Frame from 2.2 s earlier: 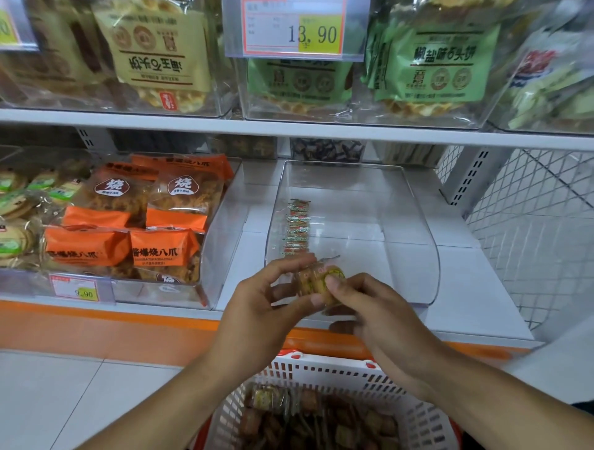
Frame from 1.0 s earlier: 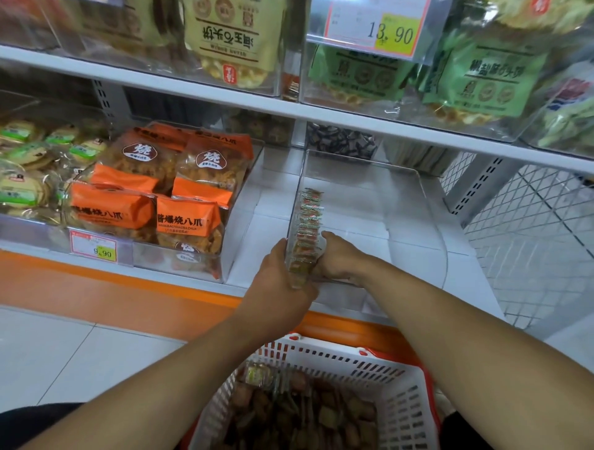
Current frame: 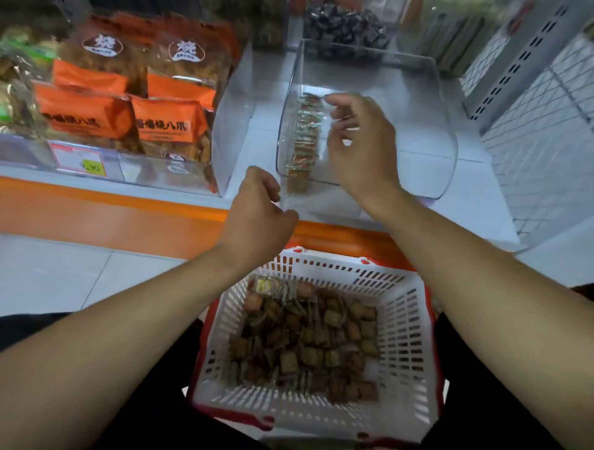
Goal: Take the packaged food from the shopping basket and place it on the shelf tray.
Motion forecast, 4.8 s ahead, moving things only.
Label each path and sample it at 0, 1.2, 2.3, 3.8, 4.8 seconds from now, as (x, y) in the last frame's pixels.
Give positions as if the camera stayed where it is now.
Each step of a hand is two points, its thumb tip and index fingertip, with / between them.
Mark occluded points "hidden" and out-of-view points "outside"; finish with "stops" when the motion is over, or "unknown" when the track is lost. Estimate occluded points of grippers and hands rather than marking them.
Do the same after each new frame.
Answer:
bunch of small wrapped snack cakes: hidden hidden (305, 227) (325, 228) (332, 164)
left hand: (289, 211)/(277, 191) (285, 355)/(292, 327) (318, 251)/(330, 233) (335, 253)/(342, 237) (363, 182)/(358, 124)
right hand: (331, 131)/(331, 100) (307, 339)/(307, 330) (321, 182)/(306, 144) (298, 181)/(303, 170) (387, 129)/(377, 109)

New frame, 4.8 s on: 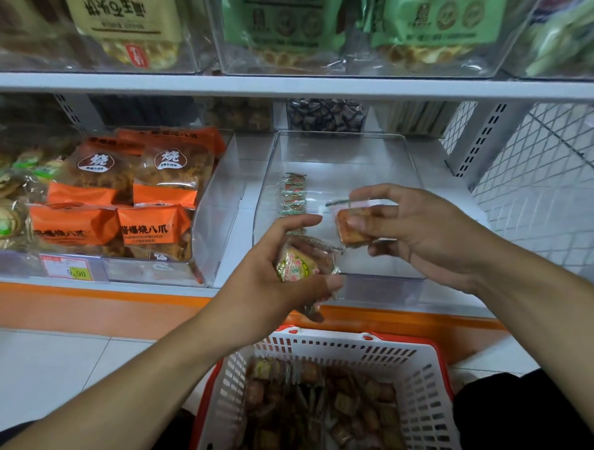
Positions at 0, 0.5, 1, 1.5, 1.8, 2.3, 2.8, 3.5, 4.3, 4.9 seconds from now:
bunch of small wrapped snack cakes: (304, 264) (303, 259) (328, 262) (323, 243) (322, 256) (318, 234) (320, 219) (330, 220) (323, 197) (318, 193)
left hand: (337, 282)/(327, 221) (266, 209)/(332, 239) (320, 284)/(319, 229) (300, 237)/(297, 206) (300, 241)/(301, 208) (290, 215)/(305, 196) (300, 203)/(297, 179) (311, 203)/(316, 192) (351, 288)/(304, 244) (352, 286)/(303, 231)
right hand: (355, 226)/(346, 202) (298, 273)/(283, 256) (334, 274)/(321, 253) (340, 272)/(330, 239) (333, 277)/(315, 236) (320, 249)/(310, 215) (331, 222)/(317, 209) (330, 234)/(318, 214) (321, 200)/(329, 180) (325, 195)/(338, 173)

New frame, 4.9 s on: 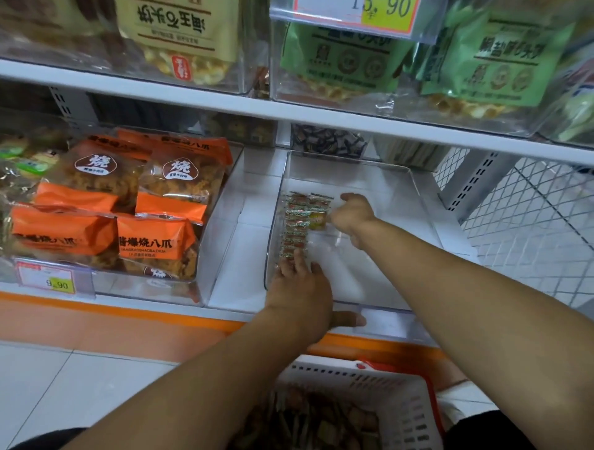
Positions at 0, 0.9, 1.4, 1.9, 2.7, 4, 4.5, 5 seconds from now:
bunch of small wrapped snack cakes: hidden hidden hidden outside (341, 365) (324, 343) (334, 322) (320, 274)
left hand: (361, 318)/(310, 255) outside/(279, 434) outside outside (318, 330)/(345, 355) (312, 300)/(346, 309) (309, 284)/(341, 284) (291, 228)/(300, 232)
right hand: (330, 218)/(343, 197) outside outside outside (360, 419)/(338, 344) (329, 354)/(321, 299) (347, 337)/(361, 269) (332, 325)/(347, 266)

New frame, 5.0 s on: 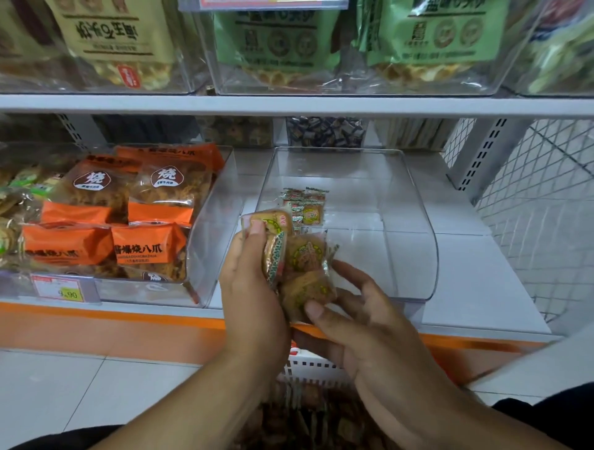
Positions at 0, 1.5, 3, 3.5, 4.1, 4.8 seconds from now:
bunch of small wrapped snack cakes: (295, 264) (303, 272) (285, 228) (297, 244) (333, 253) (327, 262)
left hand: (259, 220)/(278, 224) (259, 223)/(290, 233) (273, 210)/(280, 214) (293, 224)/(298, 227) (308, 223)/(336, 250) (313, 224)/(335, 225)
right hand: (301, 313)/(326, 255) (324, 310)/(310, 239) (307, 230)/(318, 199) (306, 199)/(305, 180) (335, 266)/(324, 230) (331, 269)/(313, 249)

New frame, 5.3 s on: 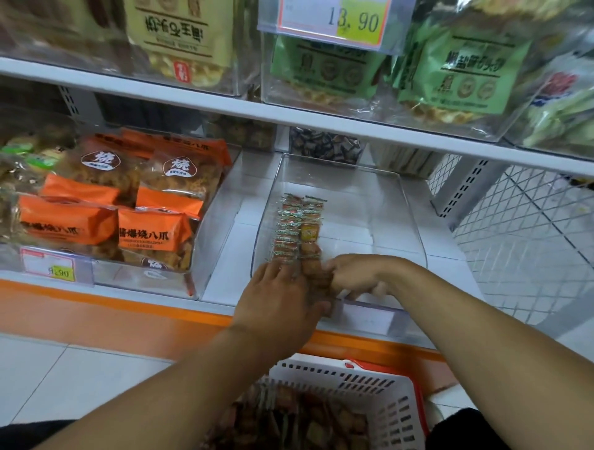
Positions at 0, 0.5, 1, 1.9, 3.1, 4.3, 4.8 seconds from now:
bunch of small wrapped snack cakes: (316, 276) (314, 262) (314, 259) (316, 249) (305, 243) stops
left hand: (327, 298)/(307, 275) (326, 305)/(309, 275) (327, 308)/(311, 278) (325, 311)/(308, 279) (304, 305)/(309, 265) outside outside
right hand: (333, 293)/(314, 290) (314, 285)/(294, 261) (314, 281)/(299, 267) (316, 267)/(334, 220) (316, 256)/(325, 223) outside/(263, 448) outside

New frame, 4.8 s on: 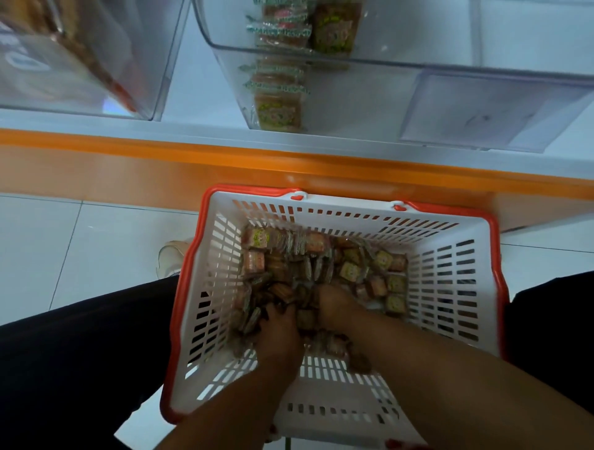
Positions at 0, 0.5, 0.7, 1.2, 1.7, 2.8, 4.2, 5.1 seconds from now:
bunch of small wrapped snack cakes: (306, 306) (330, 283) (359, 225) (463, 12) outside outside (384, 41) (360, 44)
left hand: (299, 329)/(295, 303) (302, 297)/(317, 281) (317, 233)/(346, 194) outside outside unknown
right hand: (307, 314)/(313, 301) (346, 284)/(329, 270) (352, 218)/(345, 177) unknown

